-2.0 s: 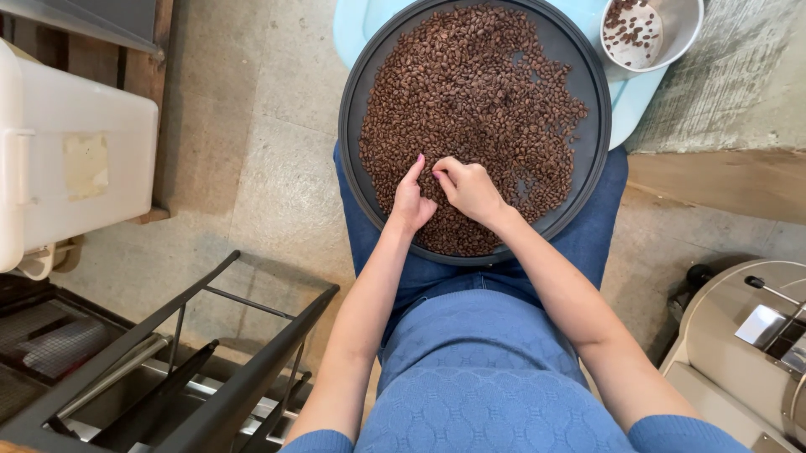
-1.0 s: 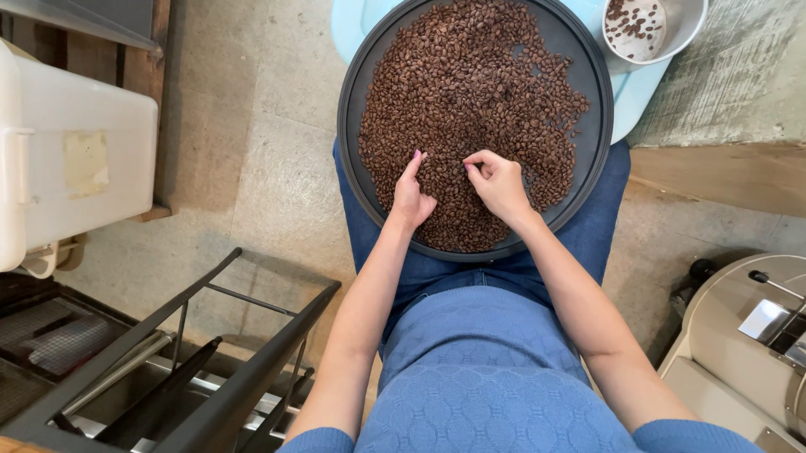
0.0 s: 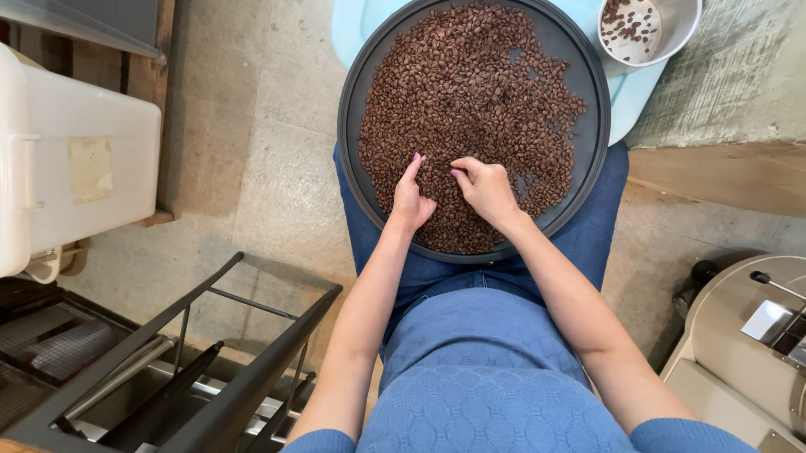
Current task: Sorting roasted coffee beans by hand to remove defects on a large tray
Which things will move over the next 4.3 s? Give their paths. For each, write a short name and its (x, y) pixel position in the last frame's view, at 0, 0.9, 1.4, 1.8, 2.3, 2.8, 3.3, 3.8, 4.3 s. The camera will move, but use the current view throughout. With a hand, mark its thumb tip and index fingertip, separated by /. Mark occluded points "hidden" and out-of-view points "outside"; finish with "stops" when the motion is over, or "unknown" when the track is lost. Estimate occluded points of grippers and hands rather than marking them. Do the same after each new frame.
right hand: (458, 173)/(451, 167) (441, 178)/(436, 176) (474, 177)/(462, 181) (500, 167)/(487, 151) (441, 192)/(429, 175) (467, 186)/(461, 175) (469, 183)/(464, 174) (470, 184)/(465, 175) (479, 179)/(484, 181)

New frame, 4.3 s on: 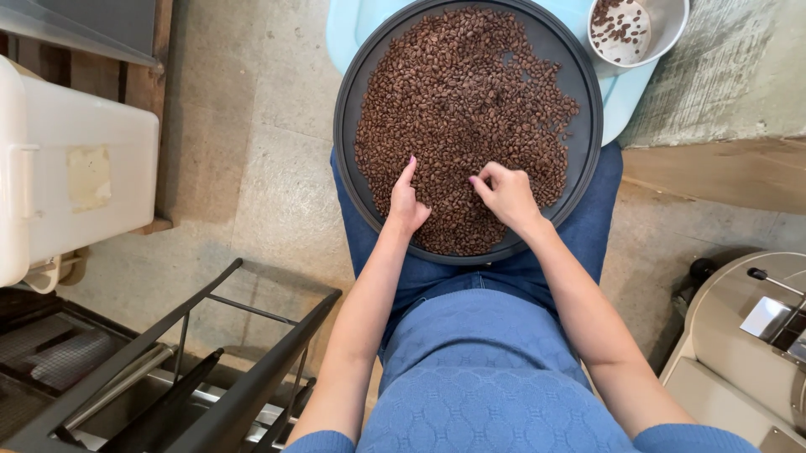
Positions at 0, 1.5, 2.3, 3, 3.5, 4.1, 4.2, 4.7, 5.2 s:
right hand: (475, 181)/(480, 183) (484, 141)/(478, 141) (481, 152)/(470, 157) (446, 153)/(442, 149) (478, 141)/(475, 154) (467, 172)/(457, 166) (459, 170)/(452, 162) (463, 165)/(454, 160) (480, 154)/(481, 158)

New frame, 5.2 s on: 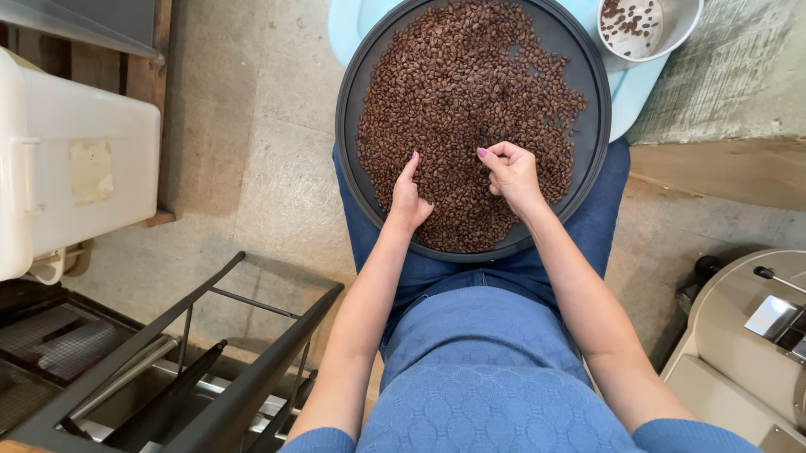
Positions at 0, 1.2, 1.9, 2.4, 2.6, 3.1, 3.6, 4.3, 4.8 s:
right hand: (483, 150)/(484, 154) (463, 148)/(461, 157) (472, 170)/(462, 164) (448, 168)/(441, 161) (447, 166)/(443, 162) (456, 170)/(445, 176) (435, 176)/(426, 169) (485, 160)/(479, 157) (478, 153)/(465, 156)

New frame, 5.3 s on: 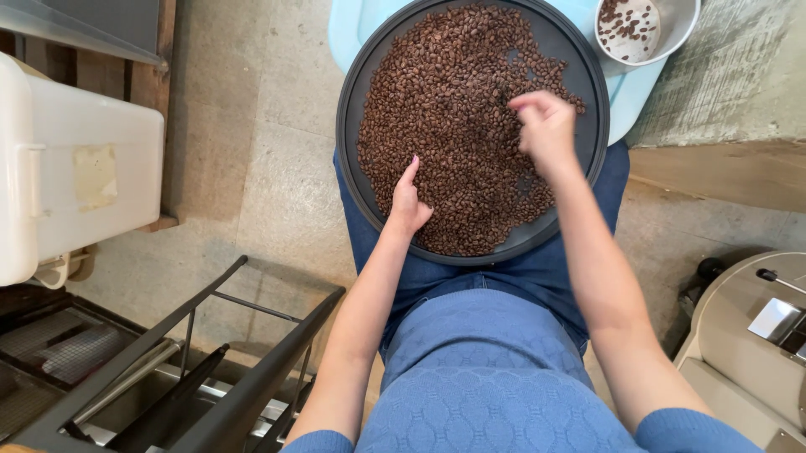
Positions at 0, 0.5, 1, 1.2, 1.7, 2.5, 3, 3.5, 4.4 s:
right hand: (528, 109)/(512, 101) (616, 0)/(616, 16) (589, 102)/(588, 89) (561, 142)/(570, 122) (450, 162)/(452, 132) (457, 184)/(450, 174) (508, 161)/(500, 156) (483, 159)/(479, 150) (496, 157)/(487, 148)

